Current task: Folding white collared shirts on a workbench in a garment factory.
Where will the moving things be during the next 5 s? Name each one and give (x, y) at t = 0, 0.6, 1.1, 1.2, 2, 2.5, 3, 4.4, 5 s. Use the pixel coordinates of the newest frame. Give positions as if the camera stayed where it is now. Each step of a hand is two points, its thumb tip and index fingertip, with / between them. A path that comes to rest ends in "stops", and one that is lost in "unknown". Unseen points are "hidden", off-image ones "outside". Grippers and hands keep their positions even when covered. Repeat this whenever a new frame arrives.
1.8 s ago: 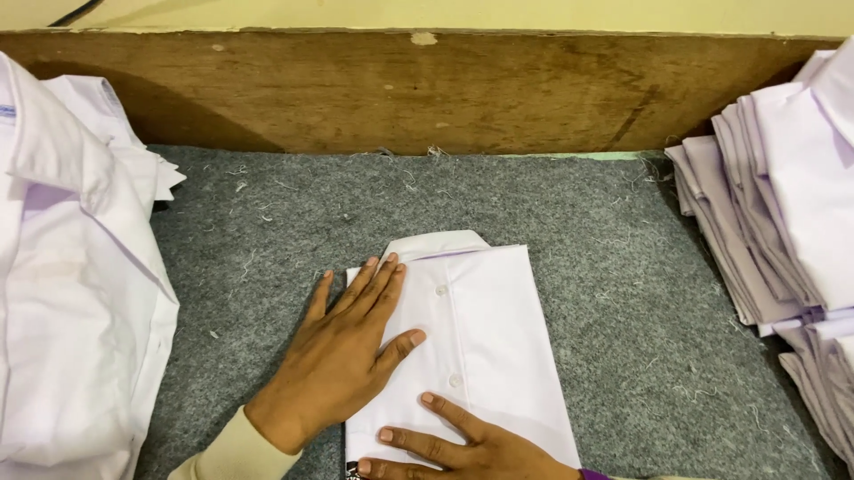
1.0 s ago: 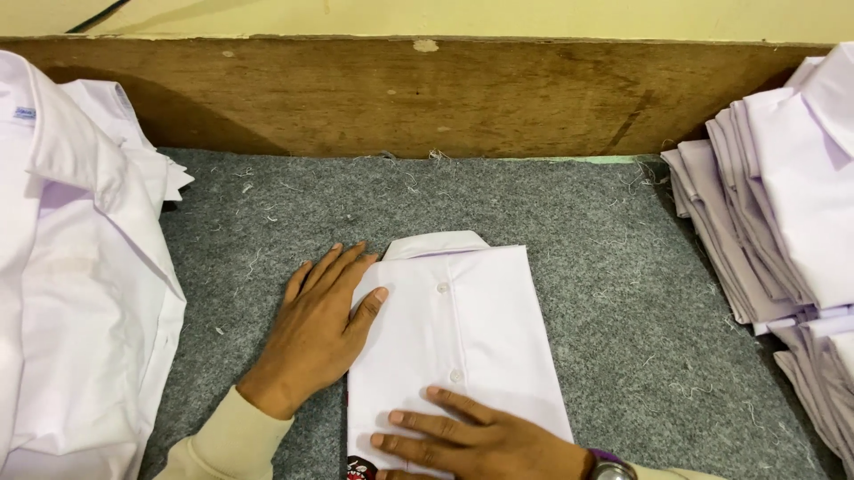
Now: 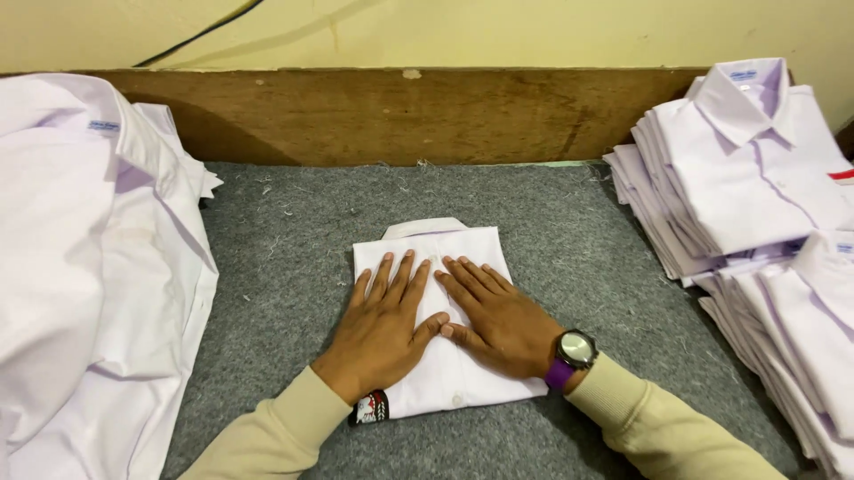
folded white collared shirt: (442, 317) (442, 317) (433, 319) (435, 320) (439, 311) (439, 317) (443, 353) (442, 419) (412, 408)
left hand: (444, 315)/(426, 261) (344, 264)/(343, 265) (361, 274)/(352, 265) (363, 273)/(356, 263) (362, 268)/(364, 275) (369, 293)/(368, 287) (365, 306)/(378, 281) (363, 335)/(366, 331) (376, 343)/(375, 291)
right hand: (442, 330)/(435, 274) (513, 277)/(513, 275) (493, 277)/(506, 279) (495, 278)/(507, 279) (504, 271)/(506, 268) (503, 273)/(514, 264) (393, 457)/(391, 359) (504, 327)/(510, 344) (483, 413)/(473, 363)

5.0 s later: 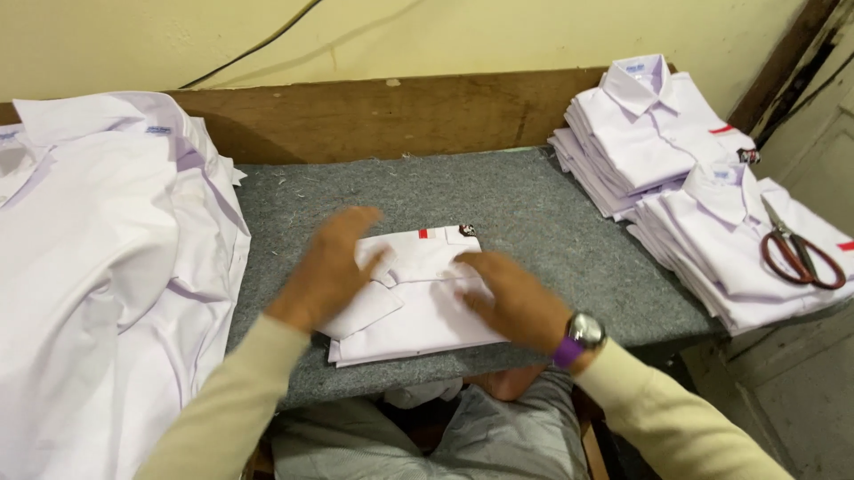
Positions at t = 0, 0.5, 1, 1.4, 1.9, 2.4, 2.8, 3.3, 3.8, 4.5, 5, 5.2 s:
left hand: (383, 248)/(380, 215) (418, 384)/(424, 317) (376, 401)/(365, 336) (397, 415)/(394, 353) (343, 366)/(346, 342) (347, 361)/(354, 341) (342, 353)/(350, 341) (344, 358)/(347, 348) (328, 363)/(338, 338) (343, 365)/(347, 349) (364, 363)/(365, 347) (364, 364)/(364, 347)
right hand: (466, 292)/(456, 259) (456, 363)/(445, 301) (509, 353)/(502, 297) (495, 387)/(483, 330) (512, 347)/(513, 330) (506, 334)/(509, 329) (506, 337)/(504, 324) (510, 343)/(503, 328) (516, 343)/(505, 323) (517, 337)/(514, 323) (511, 339)/(508, 316) (514, 335)/(517, 329)

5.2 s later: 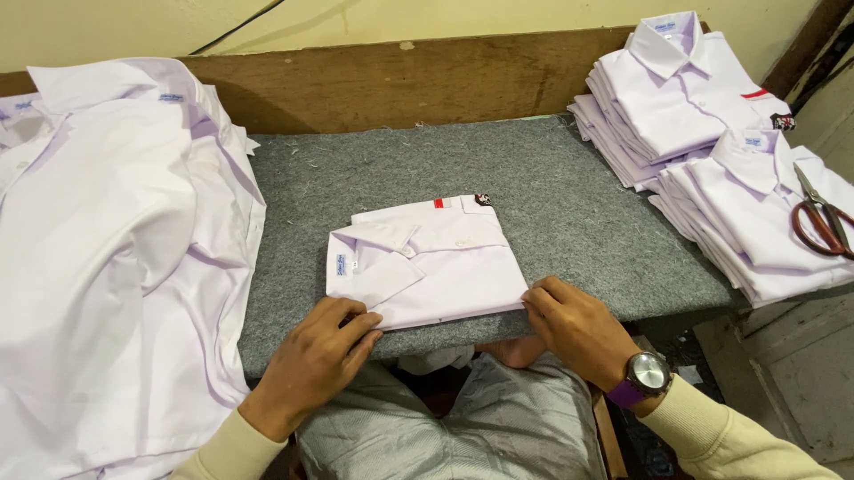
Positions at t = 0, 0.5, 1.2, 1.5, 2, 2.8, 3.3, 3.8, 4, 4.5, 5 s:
folded white collared shirt: (430, 263) (433, 263) (430, 263) (433, 262) (432, 264) (434, 258) (452, 163) (446, 248) stops
left hand: (377, 335)/(378, 318) (375, 335)/(376, 318) (371, 340)/(377, 325) (370, 340)/(376, 325) (352, 212)/(346, 202) (361, 205)/(362, 197) (368, 171)/(371, 153) (385, 299)/(384, 296) (388, 315)/(387, 306) (431, 302)/(427, 266) (438, 269)/(414, 234)
right hand: (527, 309)/(531, 303) (534, 308)/(539, 309) (534, 331)/(519, 299) (548, 324)/(536, 299) (503, 216)/(493, 201) (483, 183)/(485, 178) (546, 155)/(544, 131) (543, 286)/(530, 281) (534, 298)/(525, 285) (466, 263)/(462, 231) (405, 212)/(406, 197)

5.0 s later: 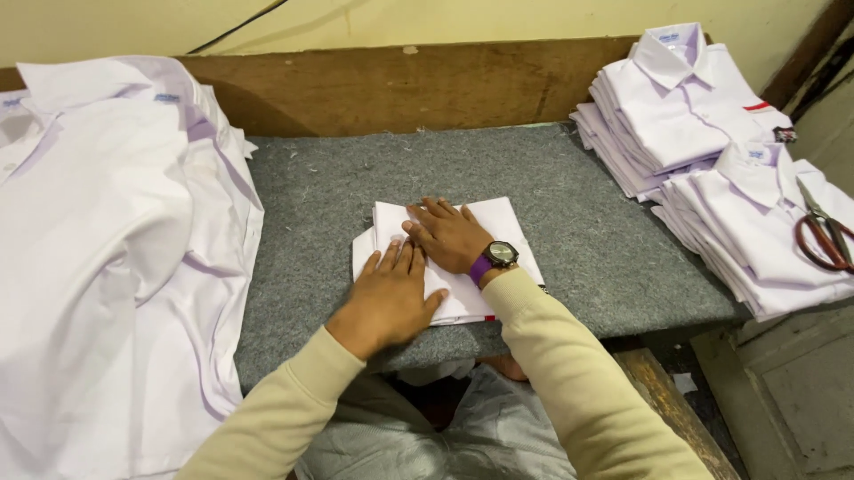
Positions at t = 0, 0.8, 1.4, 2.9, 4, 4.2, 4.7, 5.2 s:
left hand: (443, 287)/(418, 250) (453, 230)/(410, 213) (457, 233)/(412, 216) (448, 236)/(415, 220) (439, 237)/(432, 205) (440, 237)/(429, 205) (439, 237)/(428, 209) (438, 237)/(428, 213)
right hand: (409, 227)/(409, 210) (466, 228)/(473, 211) (466, 226)/(486, 213) (466, 227)/(487, 213) (479, 218)/(471, 213) (479, 222)/(473, 216) (478, 228)/(474, 225) (477, 228)/(471, 231)

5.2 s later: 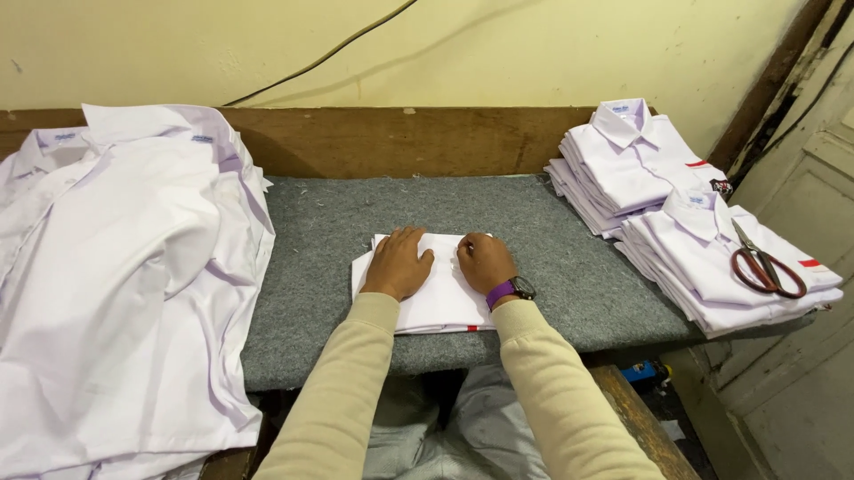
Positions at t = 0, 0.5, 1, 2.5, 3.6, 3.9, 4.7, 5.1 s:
left hand: (431, 250)/(422, 232) (431, 251)/(424, 236) (430, 251)/(424, 238) (427, 251)/(410, 235) (448, 264)/(439, 236) (458, 292)/(447, 266) (418, 355)/(428, 309) (380, 333)/(399, 317)
right hand: (465, 248)/(459, 252) (466, 248)/(460, 252) (465, 249)/(459, 252) (455, 250)/(459, 241) (457, 254)/(454, 241) (464, 292)/(451, 266) (453, 319)/(447, 297) (421, 358)/(415, 313)

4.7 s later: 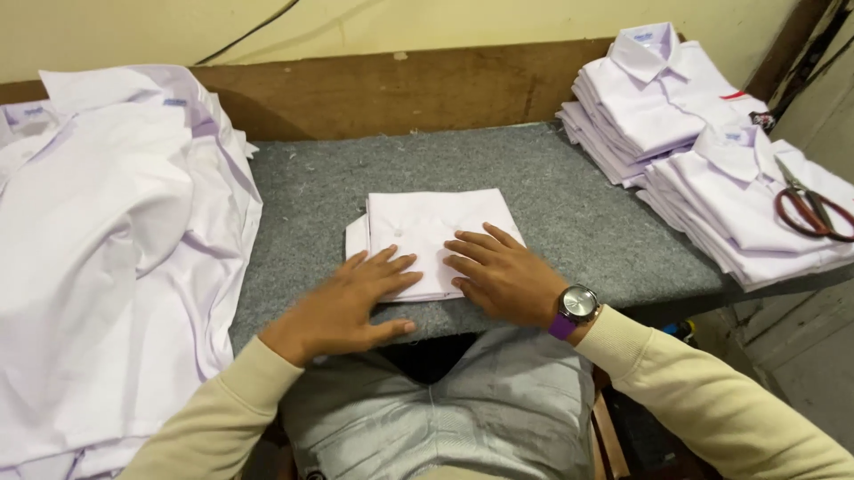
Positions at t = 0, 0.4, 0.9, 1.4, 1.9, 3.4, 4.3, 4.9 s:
folded white collared shirt: (440, 244) (440, 244) (439, 261) (441, 263) (446, 270) stops
left hand: (413, 326)/(423, 276) (373, 305)/(393, 286) (401, 290)/(404, 242) (338, 251)/(368, 243) (380, 259)/(360, 212) (415, 349)/(432, 279) stops
right hand: (452, 286)/(444, 261) (417, 330)/(410, 282) (441, 283)/(431, 264) (496, 187)/(483, 192) (499, 213)/(503, 177) (449, 343)/(423, 286) stops

